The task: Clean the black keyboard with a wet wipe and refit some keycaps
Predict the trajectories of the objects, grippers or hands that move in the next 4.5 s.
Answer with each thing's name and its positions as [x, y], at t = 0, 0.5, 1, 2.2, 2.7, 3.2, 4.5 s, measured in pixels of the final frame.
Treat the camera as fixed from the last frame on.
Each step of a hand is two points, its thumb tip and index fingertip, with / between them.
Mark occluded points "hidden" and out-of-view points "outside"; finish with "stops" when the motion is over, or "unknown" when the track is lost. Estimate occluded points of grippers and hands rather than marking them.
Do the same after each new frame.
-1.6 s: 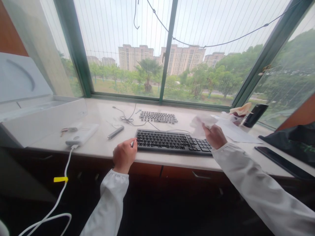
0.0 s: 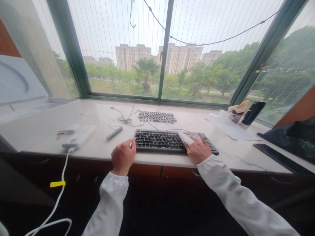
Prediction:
white wet wipe: [186, 138] [185, 140] [201, 136] [185, 141] [186, 143] [183, 142] [184, 146]
right hand: [182, 143]/[183, 138] [182, 143]/[182, 139] [196, 138]/[191, 136] [184, 145]/[184, 150] [186, 148]/[185, 150] [182, 148]/[181, 150] [187, 152]/[183, 147]

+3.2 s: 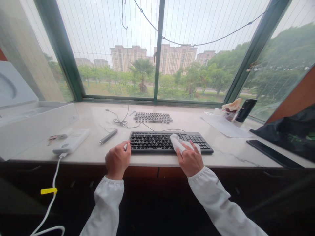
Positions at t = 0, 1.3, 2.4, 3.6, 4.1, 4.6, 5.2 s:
right hand: [178, 148]/[177, 150] [182, 152]/[179, 147] [182, 150]/[177, 148] [179, 148]/[174, 150] [178, 146]/[174, 147] [174, 150]/[170, 150] [171, 156]/[163, 147]

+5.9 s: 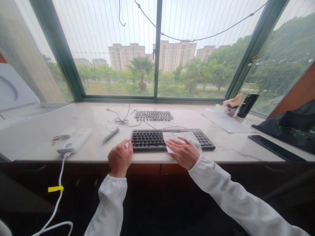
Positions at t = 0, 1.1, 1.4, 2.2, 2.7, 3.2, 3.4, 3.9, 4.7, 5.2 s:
white wet wipe: [179, 140] [171, 140] [169, 140] [163, 138] [161, 140] [159, 139] [158, 139] [157, 137] [165, 138] [165, 137]
right hand: [170, 152]/[166, 144] [170, 152]/[162, 146] [167, 150]/[161, 146] [164, 141]/[159, 141] [160, 147]/[155, 148] [157, 147]/[152, 146] [156, 148]/[151, 147] [153, 144]/[149, 142] [170, 148]/[163, 146] [172, 140]/[167, 140]

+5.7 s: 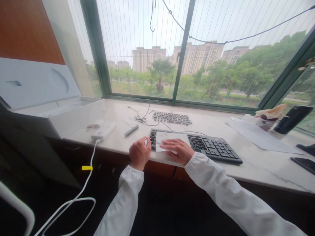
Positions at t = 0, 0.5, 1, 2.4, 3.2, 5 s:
white wet wipe: [170, 140] [172, 140] [173, 140] [168, 142] [167, 141] [160, 140]
right hand: [166, 152]/[160, 147] [164, 153]/[161, 146] [164, 152]/[162, 146] [160, 152]/[157, 146] [159, 151]/[157, 146] [152, 147]/[150, 144]

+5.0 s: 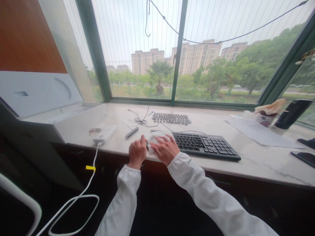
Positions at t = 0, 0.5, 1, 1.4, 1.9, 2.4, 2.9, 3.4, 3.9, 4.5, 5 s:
white wet wipe: [158, 140] [157, 140] [163, 139] [175, 138] [189, 142] [185, 143] [199, 136] [209, 144] [204, 137] [199, 143] [193, 144]
right hand: [151, 148]/[149, 144] [151, 149]/[149, 145] [162, 150]/[159, 144] [183, 148]/[181, 145] [202, 154]/[199, 147] [191, 149]/[187, 140] [209, 136]/[205, 138] [216, 136]/[206, 136] [208, 145]/[199, 139] [203, 151]/[196, 147] [198, 153]/[189, 146]

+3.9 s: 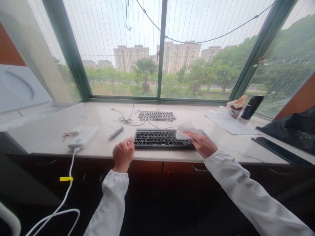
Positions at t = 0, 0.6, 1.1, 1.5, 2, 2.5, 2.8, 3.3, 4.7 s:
white wet wipe: [187, 132] [183, 138] [178, 139] [166, 139] [151, 138] [142, 136] stops
right hand: [191, 139]/[183, 134] [187, 145]/[181, 142] [182, 147]/[174, 142] [170, 147]/[163, 141] [153, 148]/[147, 141] [135, 149]/[132, 143] [137, 147]/[134, 142] [138, 145]/[136, 143] [141, 141]/[138, 139]

